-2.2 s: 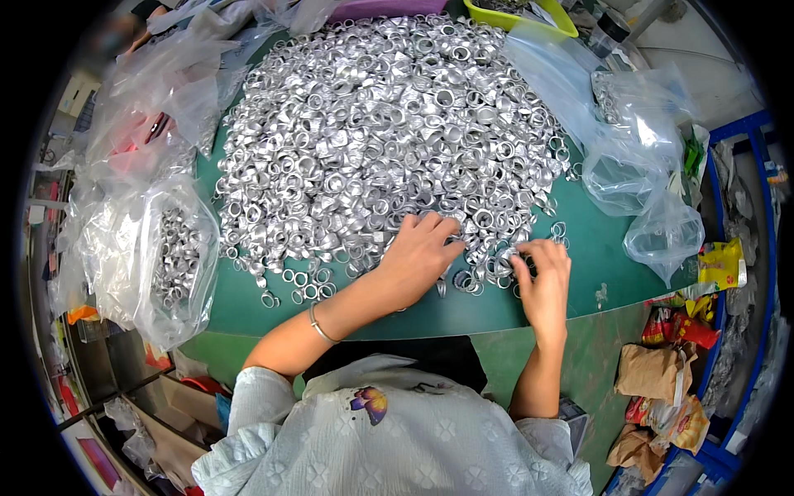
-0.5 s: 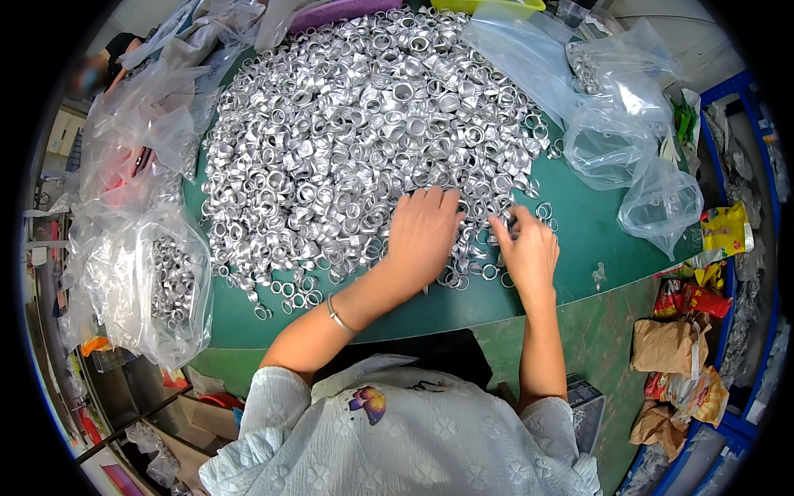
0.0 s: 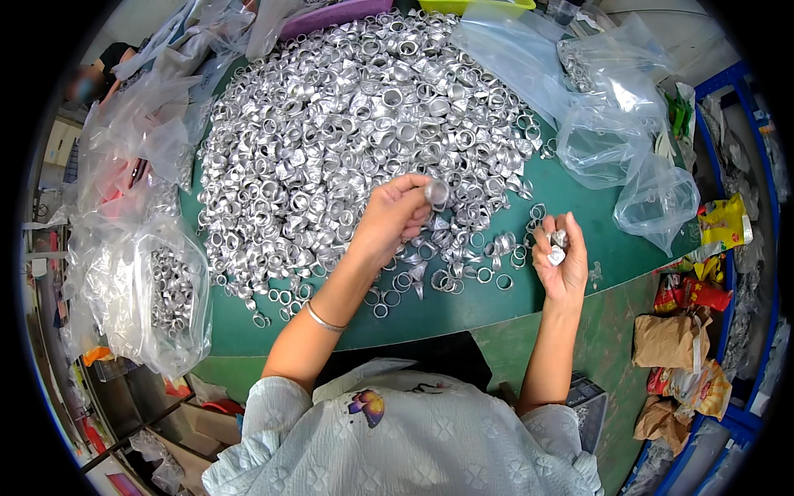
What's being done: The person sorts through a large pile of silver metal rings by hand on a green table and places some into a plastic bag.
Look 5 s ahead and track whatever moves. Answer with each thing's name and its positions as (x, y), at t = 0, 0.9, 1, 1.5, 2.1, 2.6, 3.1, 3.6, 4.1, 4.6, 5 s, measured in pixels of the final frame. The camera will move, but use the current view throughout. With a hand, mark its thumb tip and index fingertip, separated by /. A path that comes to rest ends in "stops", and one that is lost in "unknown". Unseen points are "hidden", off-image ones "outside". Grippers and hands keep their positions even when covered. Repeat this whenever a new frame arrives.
handful of silver rings: (557, 246) (541, 237) (546, 244) (545, 235) (555, 243) (554, 220) (548, 208) (575, 219) (557, 220) (536, 243) (420, 282)
handful of silver rings: (435, 193) (449, 211) hidden hidden hidden hidden hidden hidden hidden (456, 245) (417, 283)
left hand: (430, 189)/(436, 190) (455, 205)/(462, 200) (471, 200)/(473, 192) (508, 231)/(513, 216) (511, 239)/(505, 233) (490, 238)/(492, 231) (507, 187)/(510, 184) (503, 195)/(507, 192) (499, 186)/(506, 178) (460, 208)/(494, 233) (415, 237)/(448, 249)
right hand: (561, 216)/(557, 223) (532, 231)/(529, 227) (543, 227)/(534, 224) (529, 230)/(532, 223) (546, 238)/(554, 230) (540, 211)/(545, 201) (535, 202)/(542, 198) (556, 206)/(556, 205) (536, 209)/(539, 202) (534, 214)/(529, 227) (405, 298)/(419, 253)

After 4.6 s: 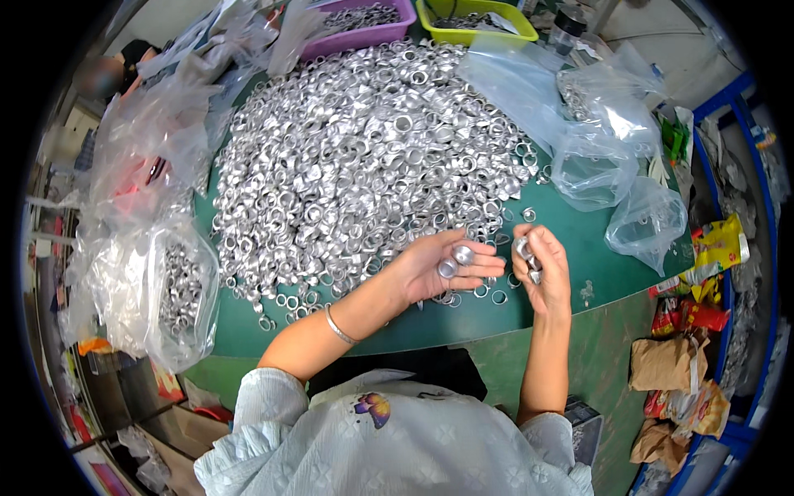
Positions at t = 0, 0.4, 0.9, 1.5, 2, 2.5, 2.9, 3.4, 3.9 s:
clear plastic bag: (511, 84) (511, 84) (511, 84) (522, 80) (410, 72) (361, 112) (289, 252) (388, 205) (387, 210)
handful of silver rings: (528, 258) (420, 292) (221, 302) hidden hidden hidden hidden hidden hidden
handful of silver rings: (455, 260) (418, 293) (221, 302) hidden hidden hidden hidden hidden hidden
left hand: (459, 226)/(490, 250) (417, 251)/(447, 263) (203, 294)/(210, 292) (200, 262)/(190, 259) (332, 87)/(364, 97) (267, 110)/(287, 104) (207, 143)/(240, 120) (310, 159)/(257, 113) (375, 249)/(370, 238)
right hand: (527, 232)/(522, 244) (406, 307)/(420, 265) (411, 301)/(397, 273) (533, 126)/(531, 123) (347, 100)/(366, 93) (316, 202)/(311, 179) (373, 127)/(341, 121) (425, 191)/(419, 197) (368, 254)/(411, 266)

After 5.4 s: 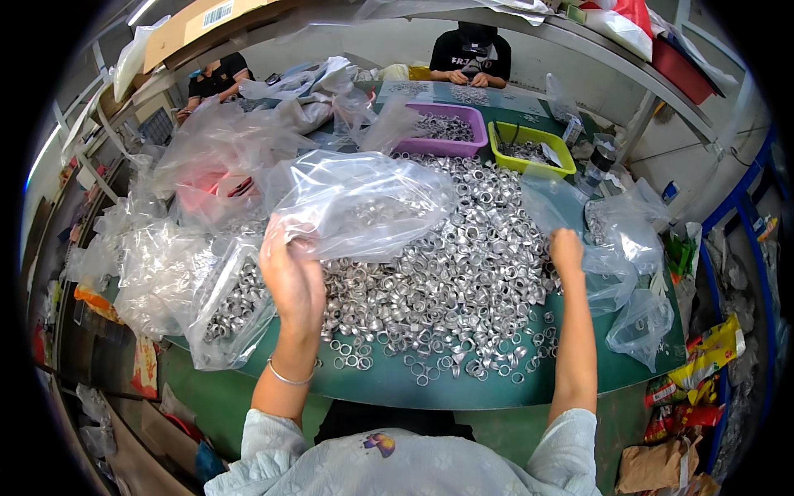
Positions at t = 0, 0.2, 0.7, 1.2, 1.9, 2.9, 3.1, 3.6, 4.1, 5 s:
clear plastic bag: (362, 205) (342, 205) (428, 177) (392, 204) stops
clear plastic bag: (555, 208) (540, 184) (557, 200) (595, 219) (584, 241) (587, 237) (578, 236) (582, 233) stops
left hand: (281, 222)/(292, 211) (258, 233)/(269, 221) (363, 180)/(374, 175) (580, 202)/(581, 200) (564, 242)/(565, 200) (552, 241)/(557, 217) (548, 237)/(551, 217) (522, 293)/(531, 280) (464, 363)/(478, 351) (463, 380)/(477, 363)
right hand: (556, 238)/(554, 238) (531, 183)/(528, 180) (533, 170)/(528, 156) (560, 210)/(576, 193) (552, 320)/(555, 310) (582, 231)/(587, 229) (573, 248)/(577, 240) (525, 349)/(531, 338) (508, 358)/(510, 345) (587, 243)/(594, 236)

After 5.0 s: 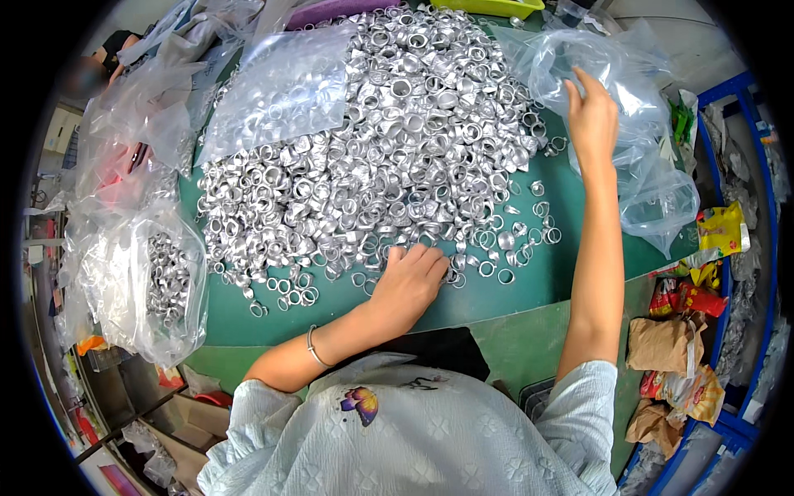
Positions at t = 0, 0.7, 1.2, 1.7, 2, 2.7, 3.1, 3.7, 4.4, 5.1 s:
clear plastic bag with rolled rim: (624, 155) (609, 152) (605, 151) (609, 148) (609, 157) stops
handful of silver rings: hidden hidden hidden hidden hidden hidden (513, 236) (548, 208) (521, 189) (551, 176)
left hand: (433, 288)/(445, 264) (456, 269)/(466, 237) (430, 273)/(439, 248) (421, 279)/(428, 254) (422, 282)/(430, 258) (434, 287)/(443, 265) (466, 224)/(473, 200) (462, 180)/(481, 169) (508, 161)/(524, 154) (483, 195)/(495, 184)
right hand: (572, 87)/(580, 79) (602, 150)/(613, 139) (579, 136)/(578, 130) (592, 180)/(590, 159) (657, 205)/(669, 191) (508, 250)/(520, 238) (511, 239)/(518, 225) (543, 209)/(539, 196) (514, 194)/(520, 180) (527, 170)/(530, 166)

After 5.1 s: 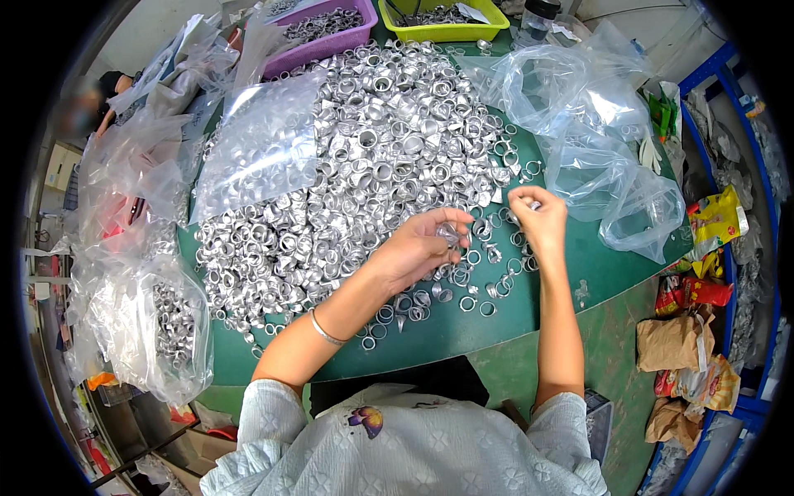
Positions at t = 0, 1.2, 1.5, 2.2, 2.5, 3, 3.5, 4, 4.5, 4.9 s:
handful of silver rings: (448, 237) (167, 326) hidden hidden hidden hidden hidden hidden hidden hidden
handful of silver rings: hidden (435, 276) (404, 261) (390, 218) (404, 254) (384, 259) (426, 275) (555, 282) hidden hidden
left hand: (460, 234)/(472, 221) (172, 321)/(160, 317) (224, 318)/(214, 306) (322, 270)/(321, 257) (332, 271)/(334, 253) (338, 277)/(342, 260) (358, 281)/(359, 275) (575, 193)/(572, 178) (383, 296)/(383, 273) (360, 267)/(352, 244)
right hand: (507, 200)/(511, 195) (426, 286)/(427, 271) (397, 265)/(397, 250) (390, 223)/(384, 217) (383, 257)/(380, 248) (371, 261)/(368, 250) (401, 268)/(399, 267) (541, 267)/(545, 257) (471, 281)/(465, 281) (414, 238)/(407, 222)

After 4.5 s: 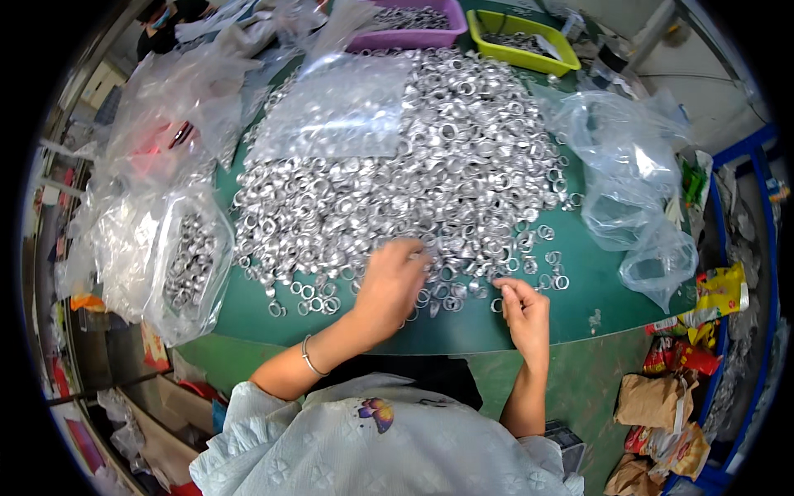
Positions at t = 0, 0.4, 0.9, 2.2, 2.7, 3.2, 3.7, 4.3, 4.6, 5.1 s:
handful of silver rings: hidden hidden hidden (495, 223) (515, 229) (507, 193) (522, 194) (522, 164) (498, 196) (391, 313)
handful of silver rings: hidden hidden hidden hidden hidden (428, 221) (424, 206) (420, 188) (435, 228) (390, 317)
left hand: (424, 279)/(431, 257) (407, 248)/(407, 224) (410, 259)/(424, 242) (466, 249)/(467, 233) (457, 197)/(460, 186) (441, 211)/(453, 195) (459, 168)/(454, 159) (423, 157)/(439, 171) (428, 197)/(457, 211) (390, 272)/(407, 274)
right hand: (504, 285)/(498, 285) (467, 232)/(465, 216) (472, 255)/(471, 238) (499, 230)/(497, 212) (514, 209)/(508, 204) (496, 188)/(505, 180) (527, 174)/(517, 162) (504, 151)/(505, 148) (512, 174)/(490, 165) (373, 329)/(379, 288)

